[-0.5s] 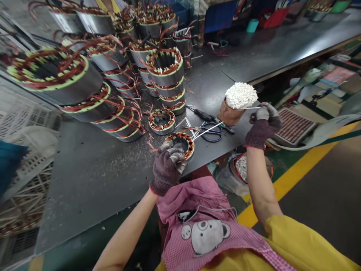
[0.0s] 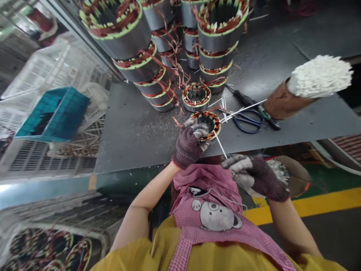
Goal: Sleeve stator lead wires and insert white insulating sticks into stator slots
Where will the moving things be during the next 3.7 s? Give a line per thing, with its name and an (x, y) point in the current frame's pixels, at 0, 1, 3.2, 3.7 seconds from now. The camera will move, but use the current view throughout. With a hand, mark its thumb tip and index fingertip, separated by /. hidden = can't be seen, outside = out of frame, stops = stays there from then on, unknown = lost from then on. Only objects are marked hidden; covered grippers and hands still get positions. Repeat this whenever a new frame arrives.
thin white insulating sleeve: (221, 146) (209, 134) (203, 119) (199, 114)
left hand: (209, 140)/(204, 137) (209, 142)/(208, 137) (205, 133)/(202, 123) (206, 140)/(208, 132)
right hand: (232, 177)/(230, 176) (217, 158)/(217, 157) unknown

